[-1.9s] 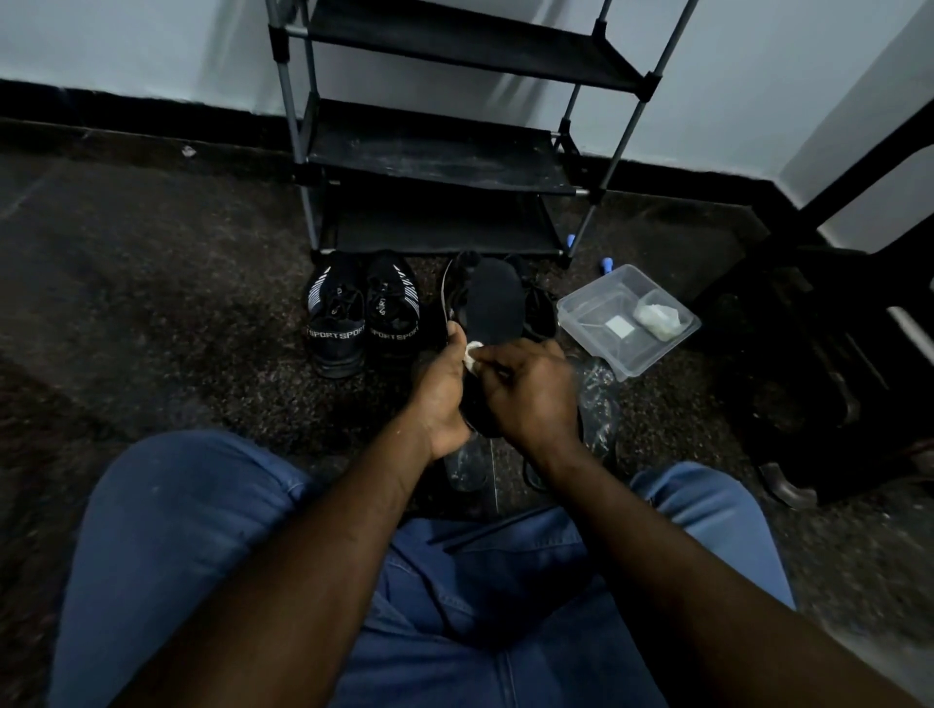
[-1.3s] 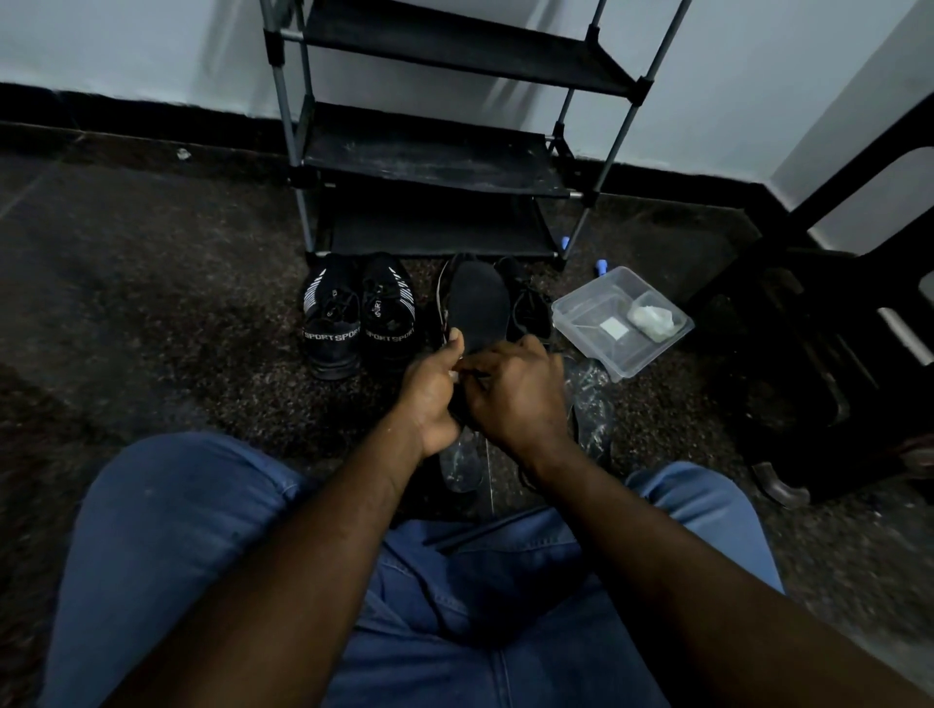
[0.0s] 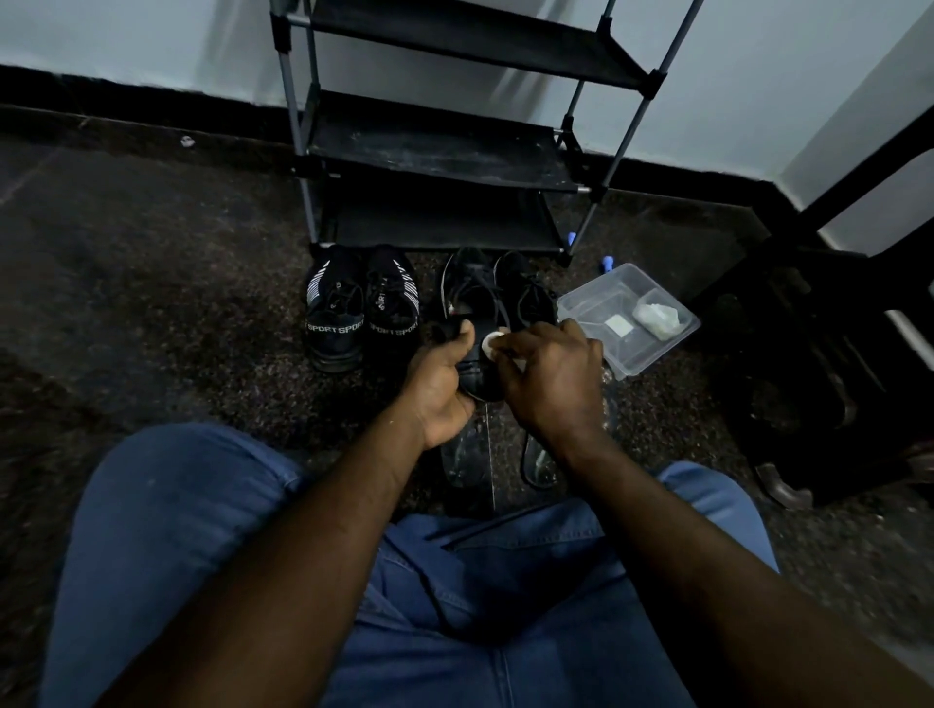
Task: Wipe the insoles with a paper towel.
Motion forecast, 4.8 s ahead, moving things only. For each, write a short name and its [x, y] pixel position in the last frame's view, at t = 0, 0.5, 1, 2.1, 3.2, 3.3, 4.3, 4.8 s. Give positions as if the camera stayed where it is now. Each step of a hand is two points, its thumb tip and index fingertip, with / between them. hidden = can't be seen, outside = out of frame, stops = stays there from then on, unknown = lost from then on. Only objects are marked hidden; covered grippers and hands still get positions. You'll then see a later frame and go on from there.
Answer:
black insole: [476, 358] [480, 359] [478, 356] [479, 351] [479, 362] [483, 364] [440, 334] [409, 392]
folded white paper towel: [492, 343] [492, 356] [477, 369] [467, 376] [497, 363] [492, 353] [470, 394] [440, 409]
left hand: [472, 326]/[505, 340] [467, 325]/[508, 346] [459, 325]/[497, 344] [457, 322]/[498, 342] [459, 326]/[496, 346] [475, 337]/[506, 354] [438, 337]/[455, 337] [398, 423]/[400, 420]
right hand: [503, 355]/[502, 347] [502, 364]/[498, 357] [491, 382]/[489, 374] [478, 392]/[472, 381] [508, 373]/[509, 367] [503, 363]/[502, 356] [475, 401]/[473, 399] [442, 408]/[436, 401]

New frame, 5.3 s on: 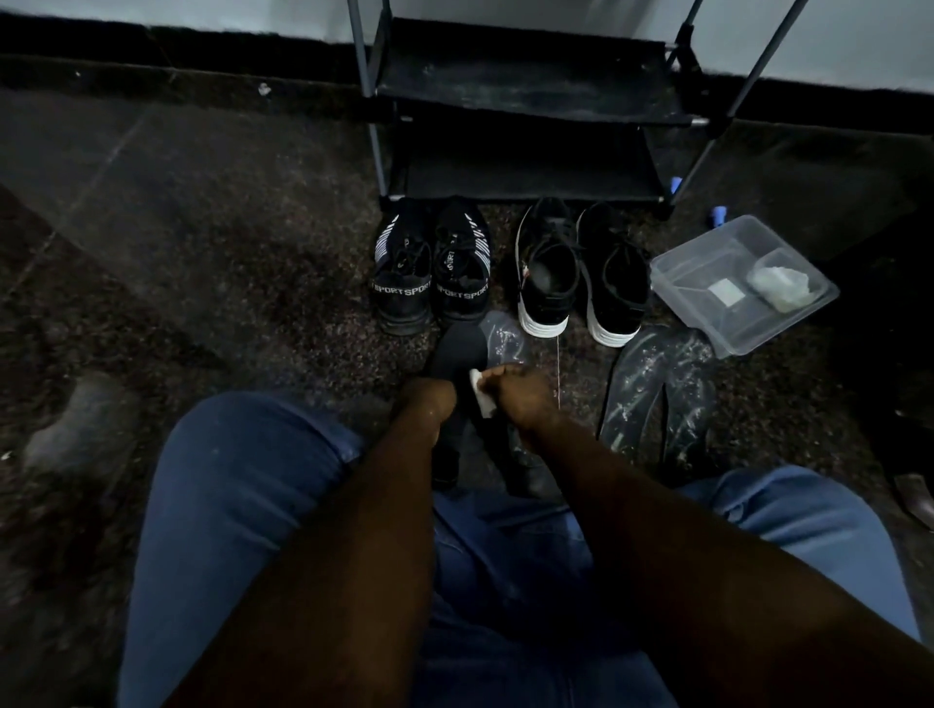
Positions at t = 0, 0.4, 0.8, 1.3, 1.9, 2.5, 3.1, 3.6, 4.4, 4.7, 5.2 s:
dusty black insole: [505, 397] [505, 397] [505, 397] [505, 397] [525, 385] [542, 389] [523, 395] [536, 402] [542, 402] stops
folded white paper towel: [482, 391] [485, 389] [507, 381] [537, 382] [549, 355] [584, 302] [580, 286] [568, 300] [528, 328] [571, 301] [542, 299]
left hand: [446, 388]/[438, 390] [435, 396]/[408, 398] [471, 375]/[461, 364] [487, 362]/[471, 361] [511, 357]/[517, 344] [535, 345]/[559, 340] [507, 281]/[576, 313] [529, 293]/[584, 319] [523, 287]/[580, 314] [525, 288]/[580, 309] [531, 285]/[579, 305]
right hand: [478, 389]/[473, 387] [483, 384]/[481, 380] [513, 379]/[508, 372] [549, 378]/[542, 372] [543, 346]/[551, 340] [582, 304]/[591, 305] [575, 295]/[584, 286] [578, 307]/[572, 291] [547, 341]/[527, 328] [577, 309]/[573, 295] [549, 317]/[540, 298]

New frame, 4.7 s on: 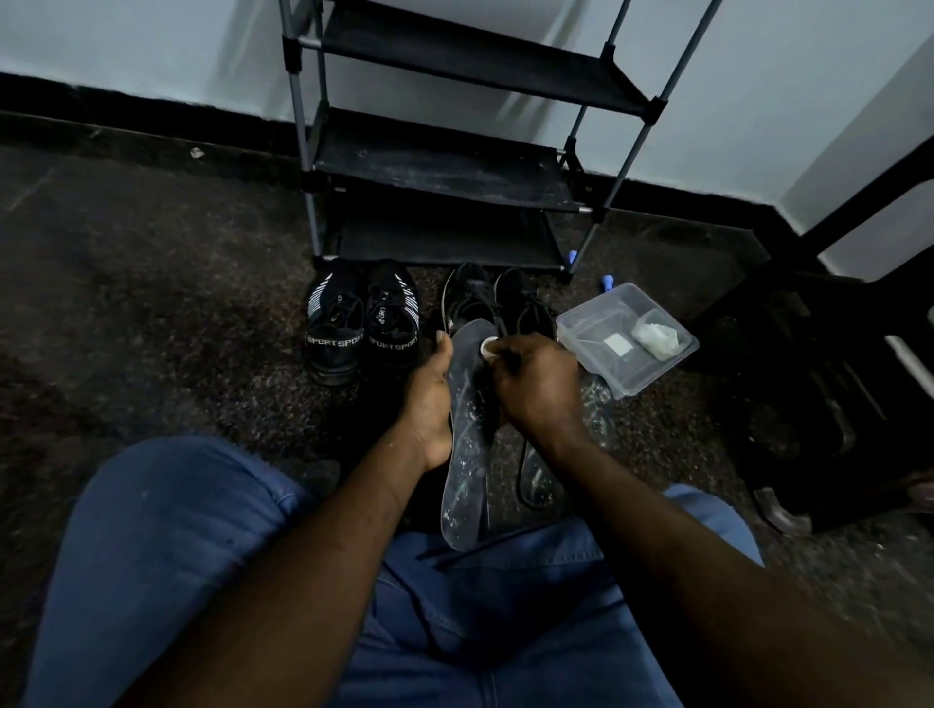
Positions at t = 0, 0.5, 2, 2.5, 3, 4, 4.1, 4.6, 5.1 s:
dusty black insole: [468, 435] [471, 440] [473, 443] [483, 444] [476, 438] [491, 446] [485, 450] [490, 446] [477, 437]
folded white paper towel: [489, 347] [465, 345] [488, 335] [497, 353] [469, 377] [499, 336] [486, 347] [494, 343] [496, 370]
left hand: [450, 336]/[497, 354] [455, 334]/[496, 351] [454, 336]/[502, 358] [454, 344]/[509, 367] [446, 337]/[502, 369] [470, 345]/[507, 356] [465, 347]/[503, 359] [465, 346]/[502, 355] [448, 340]/[486, 359]
right hand: [494, 354]/[490, 343] [471, 360]/[463, 345] [490, 344]/[488, 336] [499, 358]/[498, 357] [478, 391]/[468, 376] [504, 345]/[501, 335] [487, 356]/[483, 346] [499, 355]/[496, 339] [503, 359]/[491, 358]

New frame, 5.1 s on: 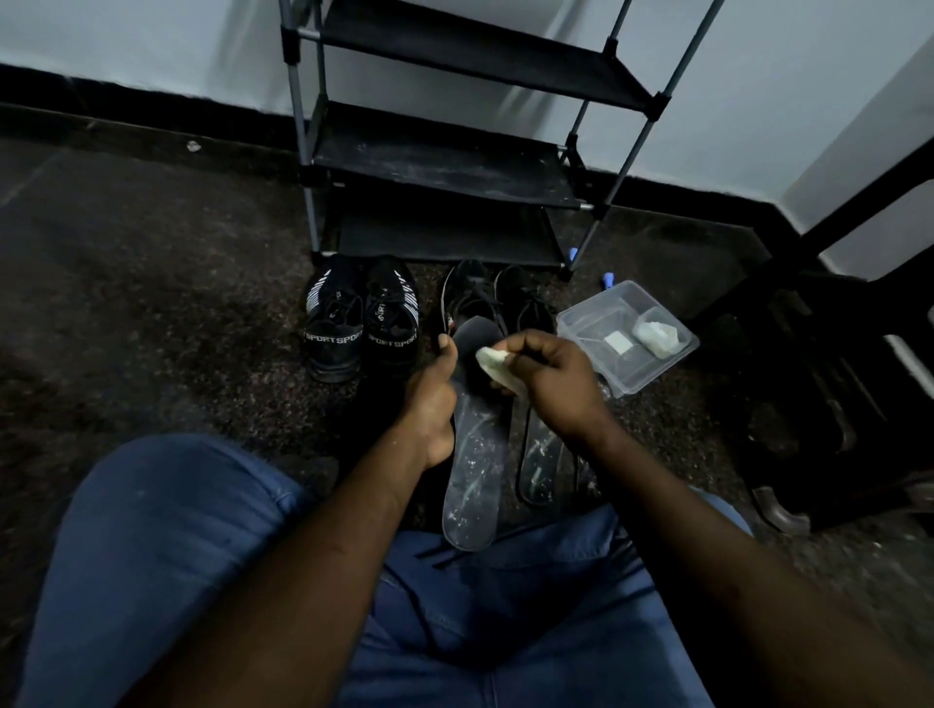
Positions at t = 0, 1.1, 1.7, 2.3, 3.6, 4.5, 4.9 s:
folded white paper towel: [498, 368] [496, 330] [474, 339] [495, 332] [505, 363] [481, 346] [474, 351]
left hand: [449, 337]/[488, 356] [460, 340]/[498, 344] [460, 339]/[490, 349] [467, 343]/[501, 352] [448, 333]/[492, 356] [460, 333]/[505, 348] [462, 332]/[503, 353]
right hand: [505, 357]/[493, 355] [509, 338]/[501, 328] [478, 362]/[475, 339] [501, 362]/[499, 324] [509, 396]/[501, 359] [499, 359]/[489, 345] [488, 362]/[486, 355]

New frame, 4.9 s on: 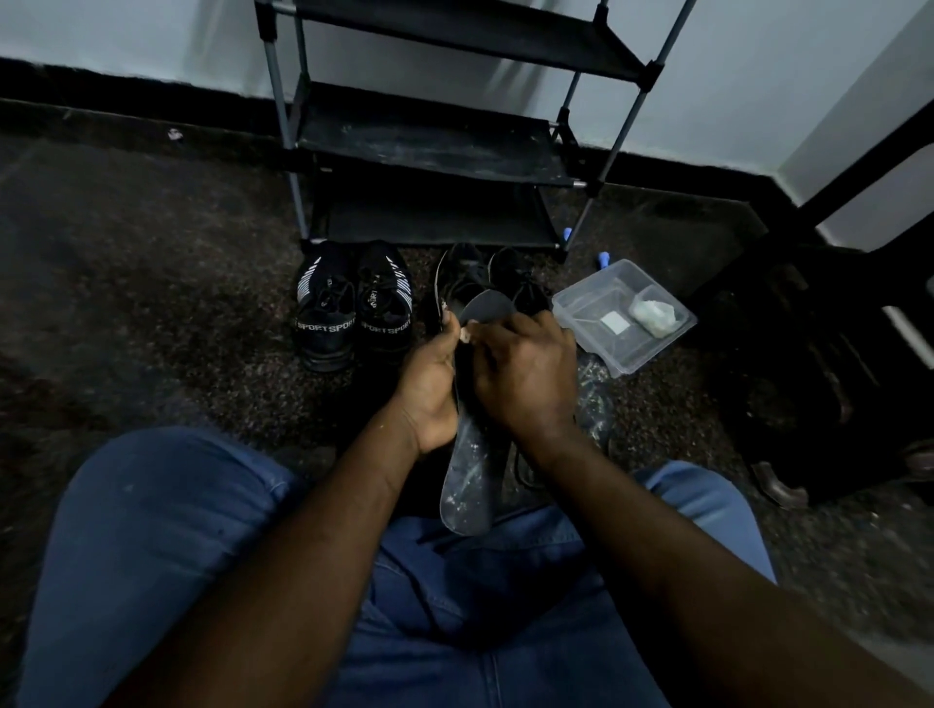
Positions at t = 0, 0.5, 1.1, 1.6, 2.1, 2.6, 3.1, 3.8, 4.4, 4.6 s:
dusty black insole: [473, 415] [473, 420] [471, 400] [479, 375] [475, 381] [471, 389] [486, 399] [488, 416] [474, 396] [486, 366]
folded white paper towel: [467, 333] [463, 341] [503, 377] [540, 349] [492, 338] [486, 343] [511, 295] [513, 341] [497, 379] [512, 354]
left hand: [454, 314]/[497, 335] [451, 317]/[500, 341] [430, 307]/[490, 326] [462, 324]/[508, 346] [465, 322]/[506, 339] [469, 327]/[500, 337] [489, 345]/[498, 330] [488, 362]/[500, 338] [475, 335]/[492, 335] [476, 333]/[513, 351]
right hand: [481, 343]/[479, 337] [470, 364]/[465, 357] [503, 369]/[498, 360] [546, 340]/[541, 332] [505, 352]/[496, 335] [499, 355]/[492, 344] [522, 298]/[517, 288] [523, 352]/[517, 337] [501, 376]/[499, 374] [516, 348]/[514, 351]

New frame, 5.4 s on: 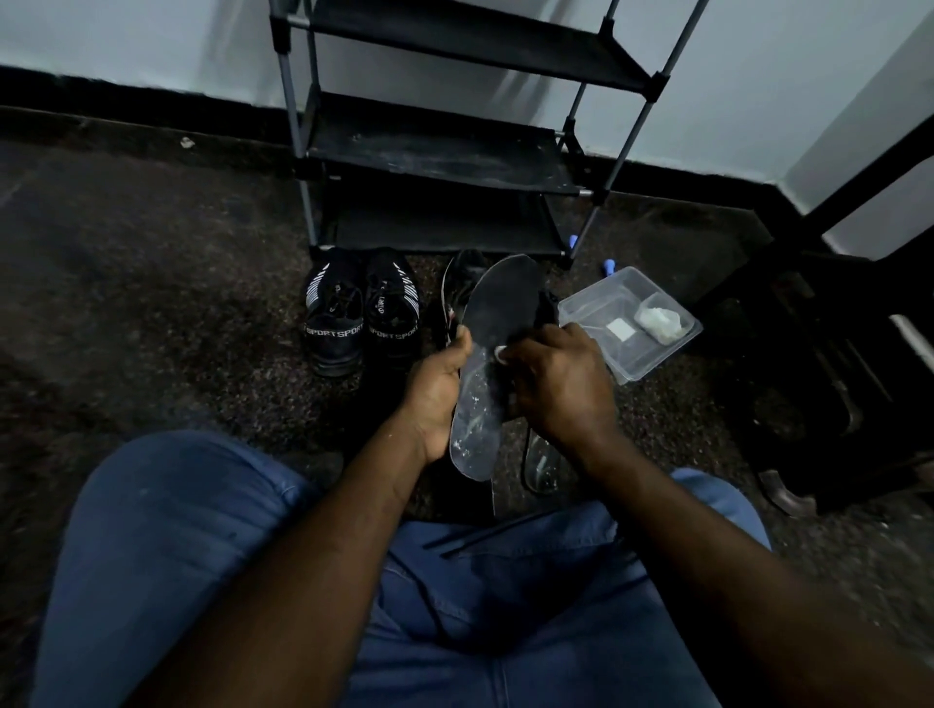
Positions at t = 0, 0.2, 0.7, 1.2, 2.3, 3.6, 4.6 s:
dusty black insole: [487, 368] [492, 370] [494, 373] [495, 377] [495, 392] [482, 386] [480, 374]
folded white paper towel: [501, 353] [509, 354] [520, 347] [516, 338] [507, 335] [479, 346] [508, 363]
left hand: [472, 332]/[516, 347] [477, 336]/[521, 352] [476, 335]/[518, 354] [483, 342]/[523, 355] [486, 346]/[519, 362] [472, 346]/[507, 356] [452, 334]/[483, 352]
right hand: [515, 365]/[507, 354] [528, 366]/[521, 357] [536, 356]/[526, 343] [528, 345]/[522, 335] [515, 339]/[510, 330] [493, 353]/[494, 351] [516, 368]/[516, 364]

